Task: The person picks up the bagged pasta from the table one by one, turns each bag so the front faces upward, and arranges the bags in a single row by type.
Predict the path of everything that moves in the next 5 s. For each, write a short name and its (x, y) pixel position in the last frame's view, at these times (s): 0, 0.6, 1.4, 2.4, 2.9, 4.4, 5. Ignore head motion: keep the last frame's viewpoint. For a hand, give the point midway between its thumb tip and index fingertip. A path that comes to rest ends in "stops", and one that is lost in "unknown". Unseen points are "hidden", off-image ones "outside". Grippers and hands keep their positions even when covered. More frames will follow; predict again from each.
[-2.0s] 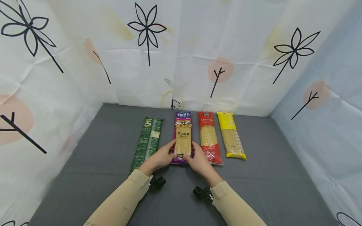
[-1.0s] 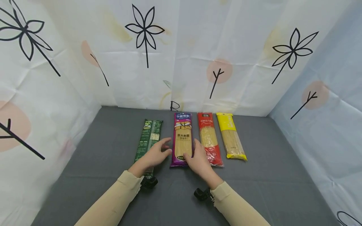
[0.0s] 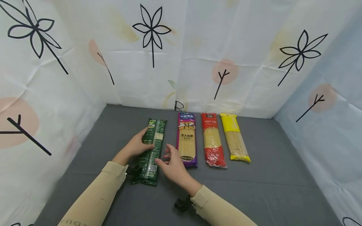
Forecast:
green Olivoila spaghetti bag: (152, 150) (152, 154) (153, 154) (151, 156) (156, 149) (164, 134) (163, 124)
left hand: (150, 136) (149, 140) (150, 127) (145, 123) (148, 114) (154, 117) (157, 115)
right hand: (160, 151) (157, 158) (155, 162) (155, 163) (160, 157) (165, 145) (172, 141)

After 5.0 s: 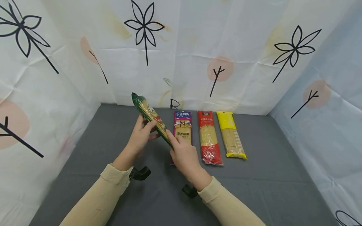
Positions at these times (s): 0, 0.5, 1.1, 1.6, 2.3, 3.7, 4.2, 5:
green Olivoila spaghetti bag: (156, 124) (156, 126) (154, 127) (156, 130) (159, 138) (152, 138) stops
left hand: (151, 114) (149, 118) (144, 116) (145, 116) (148, 119) (147, 131) (145, 131) (146, 140)
right hand: (167, 140) (163, 145) (162, 148) (169, 147) (170, 150) (156, 152) (153, 149) (153, 152)

